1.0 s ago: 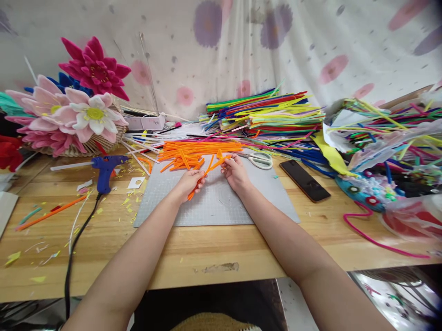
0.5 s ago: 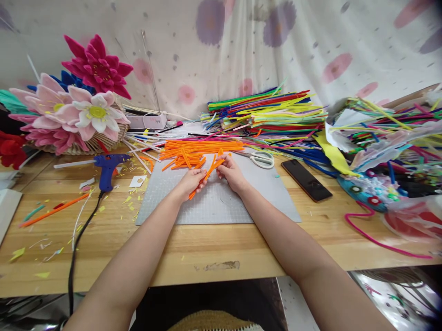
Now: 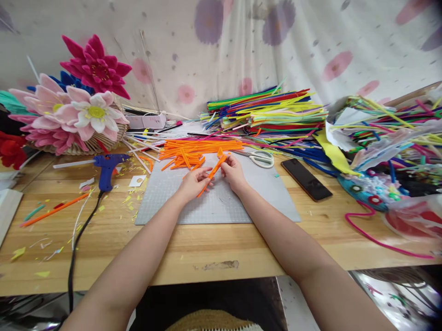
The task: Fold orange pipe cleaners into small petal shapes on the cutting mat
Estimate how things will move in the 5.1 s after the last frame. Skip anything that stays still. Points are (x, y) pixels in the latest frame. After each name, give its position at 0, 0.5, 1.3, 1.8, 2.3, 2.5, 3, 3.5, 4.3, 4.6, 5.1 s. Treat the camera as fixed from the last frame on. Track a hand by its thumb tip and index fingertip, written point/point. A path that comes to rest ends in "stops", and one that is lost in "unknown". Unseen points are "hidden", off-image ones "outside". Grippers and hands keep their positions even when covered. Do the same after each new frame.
left hand: (213, 179)/(212, 169) (203, 176)/(205, 161) (205, 169)/(205, 170) (203, 170)/(205, 171) (209, 174)/(211, 173) (213, 174)/(212, 174) (214, 172)/(218, 173) (216, 175)/(217, 182) (213, 169)/(211, 173) (206, 162)/(204, 166) (206, 164)/(202, 166)
right hand: (220, 163)/(220, 159) (214, 171)/(215, 169) (215, 159)/(211, 167) (228, 151)/(222, 160) (223, 155)/(221, 161) (218, 160)/(217, 160) (218, 160)/(217, 163) (221, 158)/(224, 160) (209, 165)/(208, 163) (203, 176)/(204, 166) (206, 170)/(210, 168)

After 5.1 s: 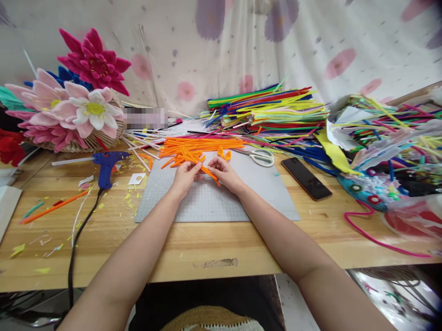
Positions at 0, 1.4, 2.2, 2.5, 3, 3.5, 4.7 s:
twisted bunch of short orange pipe cleaners: (207, 172) (200, 169) (198, 167) (196, 171) (190, 170) (197, 168) (203, 172)
left hand: (206, 162)/(202, 165) (196, 157)/(192, 161) (189, 153)/(193, 155) (188, 154)/(189, 157) (182, 155)/(183, 157) (195, 156)/(196, 160) (203, 166)/(198, 168)
right hand: (206, 168)/(210, 166) (207, 176)/(208, 174) (203, 173)/(207, 179) (199, 177)/(206, 184) (198, 181)/(203, 188) (201, 178)/(204, 184) (202, 173)/(207, 169)

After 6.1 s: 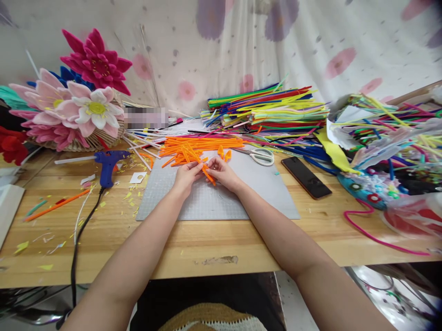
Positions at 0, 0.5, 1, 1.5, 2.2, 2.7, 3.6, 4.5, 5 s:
left hand: (206, 163)/(203, 164) (211, 173)/(206, 163) (208, 168)/(206, 170) (205, 166)/(204, 168) (209, 170)/(209, 170) (210, 170)/(210, 169) (211, 170)/(210, 169) (209, 172)/(210, 174) (213, 169)/(210, 166)
right hand: (204, 170)/(210, 167) (209, 159)/(214, 164) (210, 159)/(216, 164) (208, 168)/(205, 162) stops

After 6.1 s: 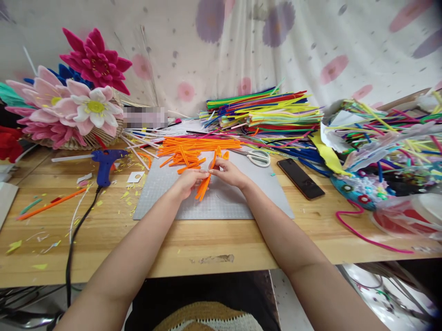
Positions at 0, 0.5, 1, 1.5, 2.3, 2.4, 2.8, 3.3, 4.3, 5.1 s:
twisted bunch of short orange pipe cleaners: (207, 180) (201, 175) (199, 175) (200, 175) (200, 163) (202, 161) (212, 165) (217, 166) (212, 169) (213, 172)
left hand: (210, 175)/(209, 176) (206, 165)/(202, 166) (202, 165)/(199, 164) (203, 165)/(200, 163) (198, 156)/(194, 158) (198, 157)/(195, 159) (211, 169)/(210, 170) (216, 172)/(216, 174) (208, 155)/(210, 157) (211, 156)/(210, 161)
right hand: (206, 171)/(209, 173) (205, 168)/(204, 174) (202, 171)/(202, 180) (203, 171)/(198, 175) (203, 165)/(208, 173) (207, 162)/(210, 170) (214, 155)/(214, 164) (216, 154)/(215, 162) (207, 159)/(209, 170) (208, 160)/(211, 172)

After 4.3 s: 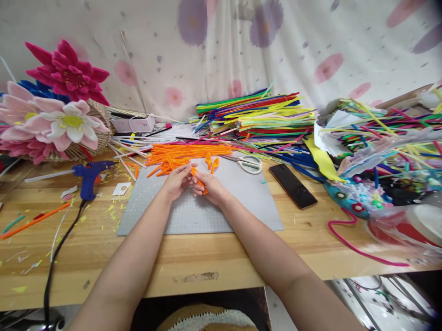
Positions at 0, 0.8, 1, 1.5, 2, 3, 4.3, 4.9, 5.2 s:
left hand: (194, 167)/(197, 167) (196, 167)/(197, 172) (196, 166)/(201, 169) (195, 165)/(196, 169) (205, 176)/(203, 176) (199, 168)/(197, 171) (194, 165)/(191, 169) (193, 164)/(191, 165) (199, 168)/(197, 170)
right hand: (193, 170)/(196, 182) (194, 172)/(198, 184) (195, 171)/(199, 182) (194, 173)/(197, 181) (202, 168)/(203, 170) (199, 176)/(201, 172) (199, 178)/(197, 180) (203, 182)/(204, 184) (201, 175)/(204, 176)

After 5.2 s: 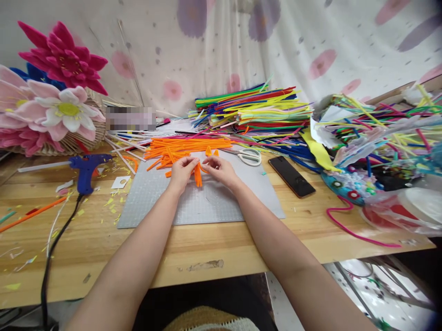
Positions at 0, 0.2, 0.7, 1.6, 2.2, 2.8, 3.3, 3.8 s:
twisted bunch of short orange pipe cleaners: (198, 173) (197, 172) (193, 172) (205, 170) stops
left hand: (201, 159)/(198, 161) (198, 158)/(196, 160) (192, 156)/(190, 159) (211, 171)/(210, 174) (211, 170)/(209, 174) (208, 169)/(207, 172) (211, 169)/(210, 176) (207, 165)/(210, 170)
right hand: (202, 167)/(205, 168) (200, 169)/(202, 173) (199, 174)/(202, 179) (205, 160)/(209, 161) (203, 164)/(210, 168) (205, 165)/(207, 163) (204, 165)/(204, 169) (206, 161)/(207, 164)

